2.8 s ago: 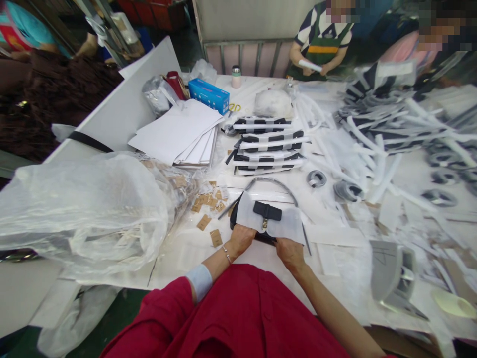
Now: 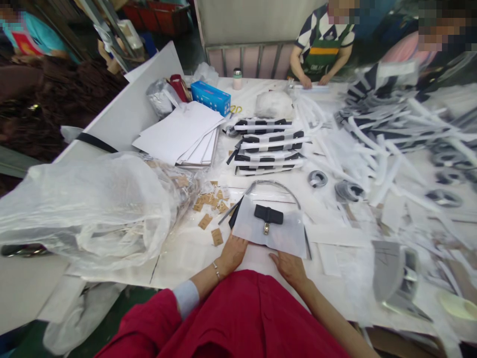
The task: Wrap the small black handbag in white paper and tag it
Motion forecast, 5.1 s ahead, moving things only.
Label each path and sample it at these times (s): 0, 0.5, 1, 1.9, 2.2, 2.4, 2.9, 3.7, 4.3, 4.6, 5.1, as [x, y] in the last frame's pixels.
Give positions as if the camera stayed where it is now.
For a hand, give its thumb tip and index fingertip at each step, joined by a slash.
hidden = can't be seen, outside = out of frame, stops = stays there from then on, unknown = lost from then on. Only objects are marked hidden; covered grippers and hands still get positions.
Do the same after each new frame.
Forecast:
small black handbag: [267, 223] [267, 223] [267, 222] [267, 219] [268, 216] [267, 212] [266, 221] [263, 230] [260, 229] stops
thin white wrapping paper: [270, 227] [270, 227] [272, 223] [274, 216] [274, 212] [274, 207] [271, 219] [265, 234] stops
left hand: [245, 245]/[251, 235] [250, 242]/[254, 235] [250, 234]/[258, 228] [257, 229]/[265, 222] [260, 223]/[266, 218] [260, 219]/[266, 213] [257, 233]/[261, 232] [251, 261]/[251, 251] [250, 261]/[252, 248] [254, 260]/[256, 257] [256, 247]/[257, 227]

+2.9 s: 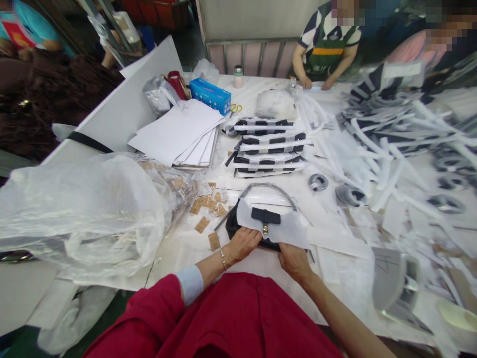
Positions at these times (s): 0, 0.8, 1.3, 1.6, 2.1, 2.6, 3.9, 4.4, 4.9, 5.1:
small black handbag: [265, 226] [261, 234] [259, 233] [259, 232] [260, 231] [260, 231] [262, 233] [261, 226] [256, 222] [253, 221]
thin white wrapping paper: [270, 223] [263, 238] [262, 236] [263, 235] [261, 235] [261, 234] [264, 233] [262, 226] [256, 220] [253, 219]
left hand: [255, 238]/[259, 236] [248, 266]/[249, 255] [247, 265]/[250, 252] [251, 265]/[254, 263] [254, 251]/[255, 231] [254, 250]/[256, 230] [256, 256]/[266, 246] [260, 244]/[266, 240] [258, 240]/[264, 226] [256, 236]/[264, 228]
right hand: [282, 251]/[276, 240] [269, 262]/[266, 260] [256, 250]/[250, 239] [260, 252]/[253, 238] [266, 242]/[262, 226] [267, 241]/[262, 226] [266, 260]/[266, 262] [271, 247]/[271, 244] [269, 238]/[270, 232] [266, 236]/[267, 231]

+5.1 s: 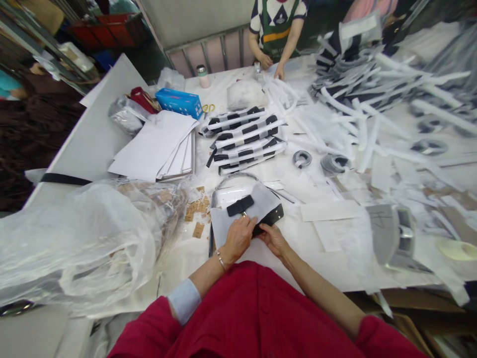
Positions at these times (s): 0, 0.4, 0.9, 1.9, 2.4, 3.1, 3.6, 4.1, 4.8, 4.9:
small black handbag: [245, 214] [245, 219] [250, 225] [259, 224] stops
thin white wrapping paper: [244, 212] [247, 221] [250, 228] [261, 226] stops
flat white foam pad: [329, 210] [329, 210] [329, 210] [329, 210] [333, 205] [339, 197] [257, 227] [255, 233] stops
left hand: [250, 227]/[256, 218] [254, 237]/[259, 226] [258, 246]/[264, 236] [256, 252]/[266, 241] [257, 250]/[266, 240] [260, 253]/[268, 241] [259, 257]/[266, 245] [259, 256]/[267, 245] [258, 243]/[258, 226] [258, 243]/[257, 225]
right hand: [260, 225]/[261, 219] [259, 232]/[261, 228] [264, 234]/[265, 236] [325, 231]/[326, 233] unknown

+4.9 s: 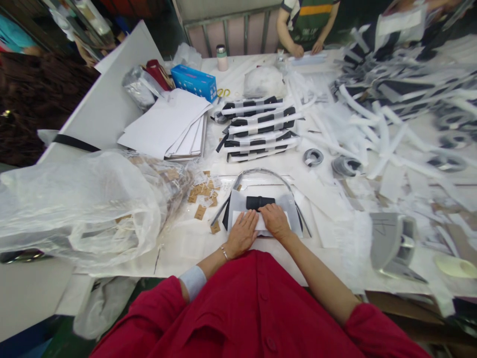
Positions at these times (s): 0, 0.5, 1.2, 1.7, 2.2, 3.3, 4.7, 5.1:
long white rolled strip: hidden hidden [390, 151] [390, 151] [390, 151] [390, 151] [390, 151] [399, 145]
left hand: [258, 231]/[259, 215] [258, 241]/[265, 227] [254, 234]/[264, 225] [258, 230]/[266, 220] [256, 229]/[267, 220] stops
right hand: [263, 212]/[259, 210] [270, 226]/[264, 221] [272, 238]/[274, 237] [269, 235]/[269, 232] [312, 232]/[312, 231] [325, 224]/[323, 216] [341, 215]/[336, 209] [380, 177]/[382, 176]

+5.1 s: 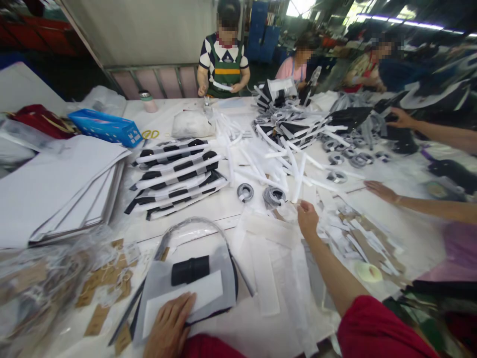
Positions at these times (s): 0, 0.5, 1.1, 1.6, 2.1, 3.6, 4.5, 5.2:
long white rolled strip: [300, 178] [302, 170] [257, 290] outside [209, 332] [197, 335] [197, 333] [199, 325]
right hand: [299, 206]/[301, 202] [297, 191]/[304, 187] [276, 308]/[275, 295] [246, 352]/[244, 332] [228, 313]/[238, 296] [237, 329]/[235, 322] [224, 308]/[227, 308] [213, 319]/[217, 314]

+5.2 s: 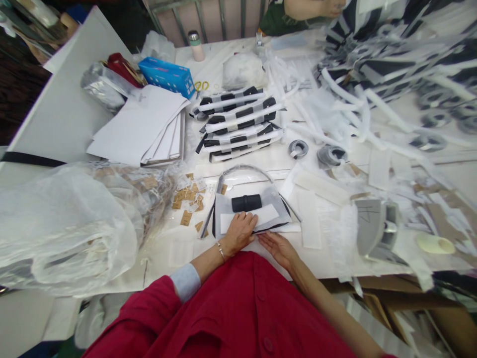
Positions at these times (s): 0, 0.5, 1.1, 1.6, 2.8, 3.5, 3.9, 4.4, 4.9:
small black handbag: [249, 212] [249, 211] [247, 211] [245, 212] [239, 207] [237, 201] [234, 201] [234, 202] [228, 197]
thin white wrapping paper: [250, 212] [250, 211] [248, 210] [245, 211] [232, 198] [224, 194] [220, 195] [220, 196] [216, 188]
long white rolled strip: [263, 230] [263, 227] [260, 224] [254, 227] [244, 212] [237, 206] [235, 206] [234, 207] [227, 201]
left hand: [254, 234]/[257, 218] [256, 237]/[257, 216] [250, 227]/[256, 214] [248, 229]/[254, 215] [235, 217]/[240, 203] [231, 213]/[227, 199] [230, 213]/[225, 200] [231, 215]/[224, 201] [226, 212]/[215, 199]
right hand: [267, 233]/[268, 232] [267, 227]/[267, 225] [264, 215]/[262, 217] [258, 218]/[259, 220] [274, 233]/[275, 230] [278, 250]/[273, 241] [278, 250]/[275, 241] [277, 243]/[274, 247] [231, 282]/[234, 280]

